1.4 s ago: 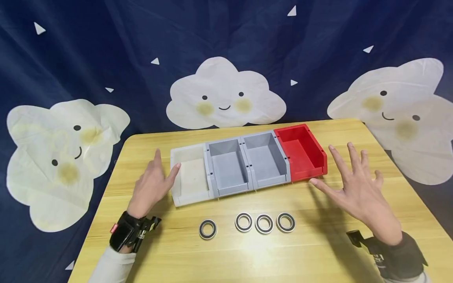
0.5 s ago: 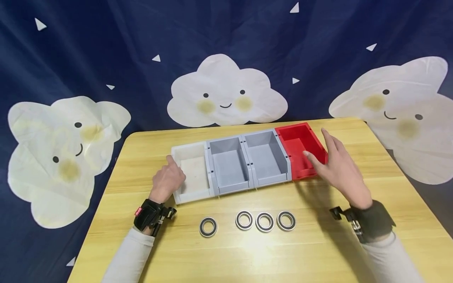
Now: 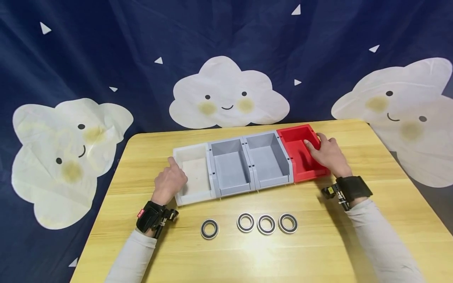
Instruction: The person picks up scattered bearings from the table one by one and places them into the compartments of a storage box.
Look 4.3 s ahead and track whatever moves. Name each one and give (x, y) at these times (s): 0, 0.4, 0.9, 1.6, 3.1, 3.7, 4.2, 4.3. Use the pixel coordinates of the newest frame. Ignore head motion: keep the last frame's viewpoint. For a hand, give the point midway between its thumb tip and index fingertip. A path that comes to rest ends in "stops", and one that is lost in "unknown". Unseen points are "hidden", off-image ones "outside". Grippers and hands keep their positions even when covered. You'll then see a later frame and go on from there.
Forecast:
right hand: (313, 139) (315, 142) (319, 148) (323, 156) (284, 214) (281, 228) (284, 225) (285, 222)

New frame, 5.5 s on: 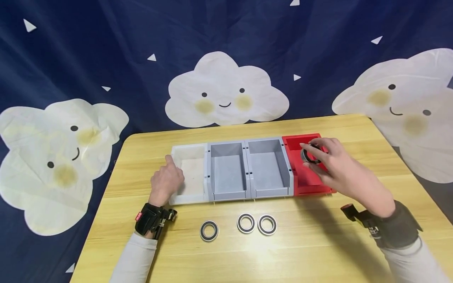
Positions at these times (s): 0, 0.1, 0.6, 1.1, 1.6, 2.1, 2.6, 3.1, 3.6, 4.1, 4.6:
black and silver ring bearing: (311, 154) (311, 153) (306, 150) (302, 155) (301, 158) stops
right hand: (306, 158) (306, 156) (301, 152) (297, 156) (298, 159) (299, 161) (297, 154) (276, 172) (255, 224) (259, 230) (261, 230)

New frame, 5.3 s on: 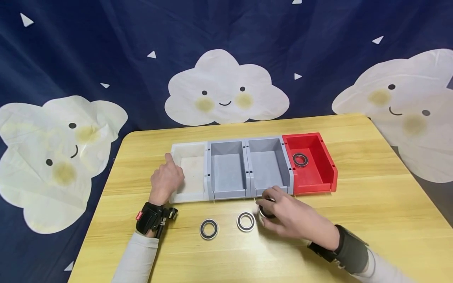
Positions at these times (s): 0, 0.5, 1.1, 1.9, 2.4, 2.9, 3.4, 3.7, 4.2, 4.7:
black and silver ring bearing: (268, 209) (270, 186) (266, 164) (260, 160) (259, 163) stops
right hand: (260, 213) (261, 189) (259, 166) (254, 163) (256, 167) (255, 168) (257, 159) (286, 140) (324, 152) (324, 157)

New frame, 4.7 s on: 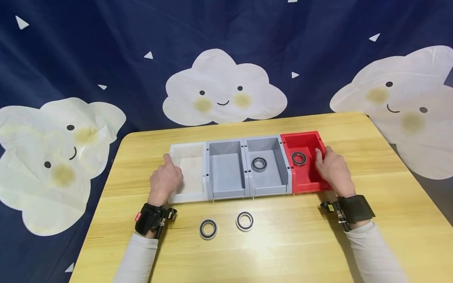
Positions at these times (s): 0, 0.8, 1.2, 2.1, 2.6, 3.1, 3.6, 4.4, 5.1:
black and silver ring bearing: (244, 221) (244, 221) (244, 221) (245, 219) (245, 219) (244, 203) (235, 182) (230, 157) (231, 162)
left hand: (171, 164) (198, 163) (251, 211) (252, 226) (251, 228) (251, 206) (242, 183) (237, 158) (236, 165)

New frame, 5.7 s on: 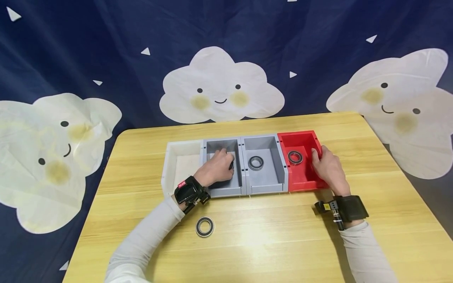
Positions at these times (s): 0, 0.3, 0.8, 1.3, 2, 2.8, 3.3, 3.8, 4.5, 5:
black and silver ring bearing: (205, 227) (205, 227) (205, 227) (205, 227) (205, 227) (205, 225) (202, 216) (189, 190) (179, 163) (185, 162)
left hand: (230, 169) (230, 170) (231, 162) (220, 184) (213, 231) (209, 230) (208, 218) (195, 190) (184, 161) (189, 160)

